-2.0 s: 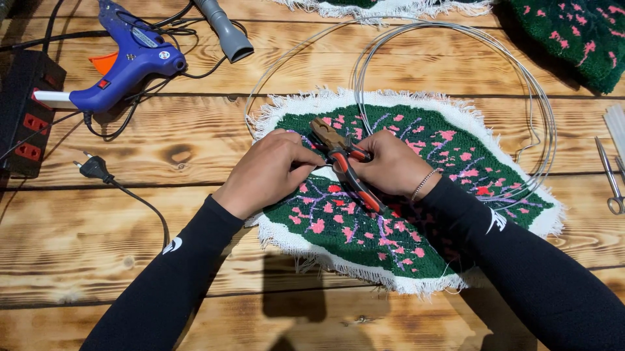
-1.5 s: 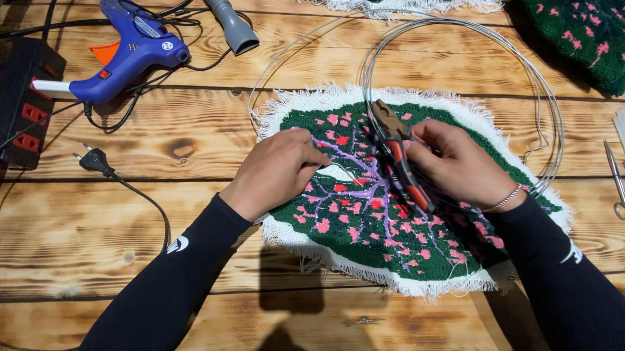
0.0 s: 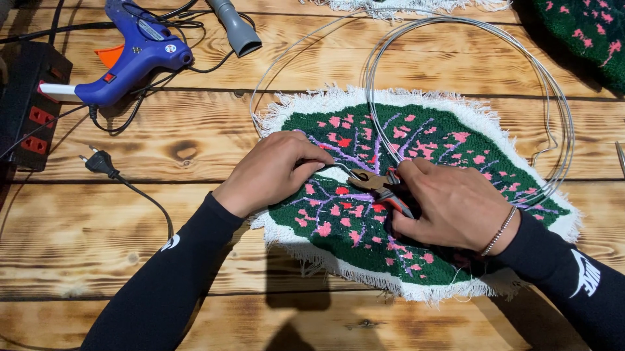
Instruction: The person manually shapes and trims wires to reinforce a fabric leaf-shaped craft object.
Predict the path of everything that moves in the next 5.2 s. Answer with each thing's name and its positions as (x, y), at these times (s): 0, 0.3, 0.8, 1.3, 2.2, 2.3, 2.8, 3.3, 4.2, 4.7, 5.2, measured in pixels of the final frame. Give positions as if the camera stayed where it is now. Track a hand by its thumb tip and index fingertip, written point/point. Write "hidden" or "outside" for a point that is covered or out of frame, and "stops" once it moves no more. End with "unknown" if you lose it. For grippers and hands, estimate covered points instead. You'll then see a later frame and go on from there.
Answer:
pliers with red and black handles: (387, 189) (381, 187) (385, 185) (393, 180) (408, 181) (409, 181) (410, 181) (410, 180) (404, 177) (401, 179) (400, 181)
right hand: (391, 216)/(411, 181) (381, 216)/(402, 184) (392, 209)/(405, 183) (400, 201)/(406, 166) (418, 207)/(421, 166) (418, 207)/(422, 167) (420, 208)/(421, 166) (418, 205)/(427, 171) (406, 209)/(426, 173) (406, 201)/(417, 169) (403, 201)/(423, 183)

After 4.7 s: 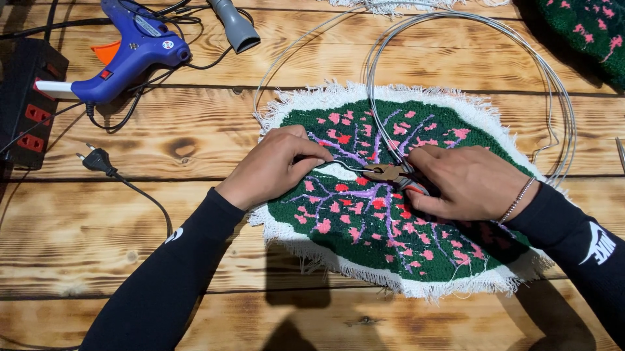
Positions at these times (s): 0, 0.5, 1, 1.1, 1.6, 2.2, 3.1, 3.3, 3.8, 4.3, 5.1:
pliers with red and black handles: (402, 176) (401, 178) (396, 190) (393, 192) (398, 195) (398, 192) (403, 201) (403, 201) (402, 202) (402, 202) (411, 193)
left hand: (319, 164)/(327, 159) (319, 161)/(328, 155) (323, 160)/(331, 155) (323, 160)/(331, 153) (324, 161)/(331, 156) (330, 160)/(337, 156) (321, 164)/(328, 160) (318, 164)/(326, 160) (315, 165)/(326, 159) (315, 162)/(327, 158) (335, 154)/(343, 144)
right hand: (407, 198)/(418, 166) (404, 199)/(424, 180) (388, 210)/(416, 203) (387, 206)/(415, 204) (393, 214)/(422, 206) (391, 206)/(419, 209) (392, 224)/(421, 211) (392, 224)/(425, 219) (392, 225)/(423, 213) (396, 224)/(422, 214) (396, 217)/(428, 209)

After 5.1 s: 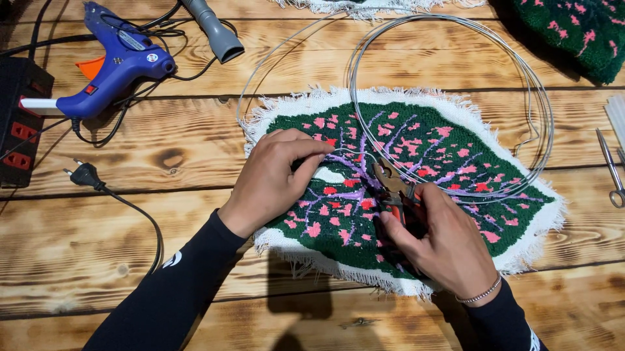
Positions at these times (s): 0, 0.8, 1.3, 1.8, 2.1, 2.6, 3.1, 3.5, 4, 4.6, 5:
pliers with red and black handles: (397, 193) (404, 189) (393, 184) (387, 183) (390, 185) (390, 188) (390, 186) (392, 187) (388, 186) (390, 184) (392, 190)
right hand: (384, 218)/(415, 208) (387, 207)/(412, 213) (372, 202)/(371, 196) (365, 195)/(369, 195) (379, 202)/(369, 206) (383, 203)/(365, 201) (378, 197)/(366, 203) (373, 198)/(371, 217) (368, 191)/(365, 200) (387, 188)/(368, 200) (387, 191)/(378, 217)

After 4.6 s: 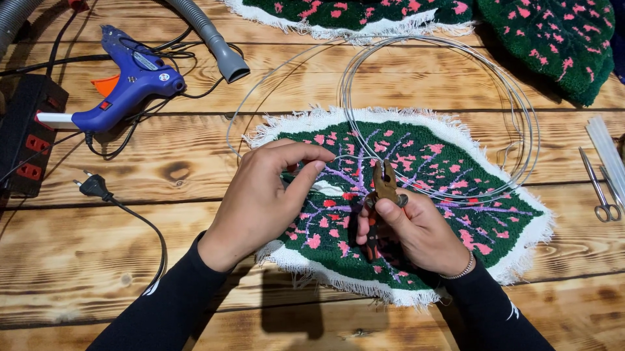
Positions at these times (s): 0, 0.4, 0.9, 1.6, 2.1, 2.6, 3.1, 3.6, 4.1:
pliers with red and black handles: (387, 197) (388, 202) (417, 208) (401, 189) (391, 198) (379, 201) stops
left hand: (319, 163)/(328, 157) (317, 170)/(327, 162) (325, 170)/(332, 154) (288, 129)/(259, 92) (276, 136)/(258, 91) (287, 148)/(266, 99) (306, 189)/(269, 116) stops
right hand: (383, 201)/(365, 212) (384, 204)/(375, 228) (411, 210)/(383, 222) (380, 197)/(373, 190) (369, 209)/(362, 205) (365, 212)/(355, 209) (362, 214)/(351, 207) (361, 211)/(349, 203) (361, 213)/(356, 211)

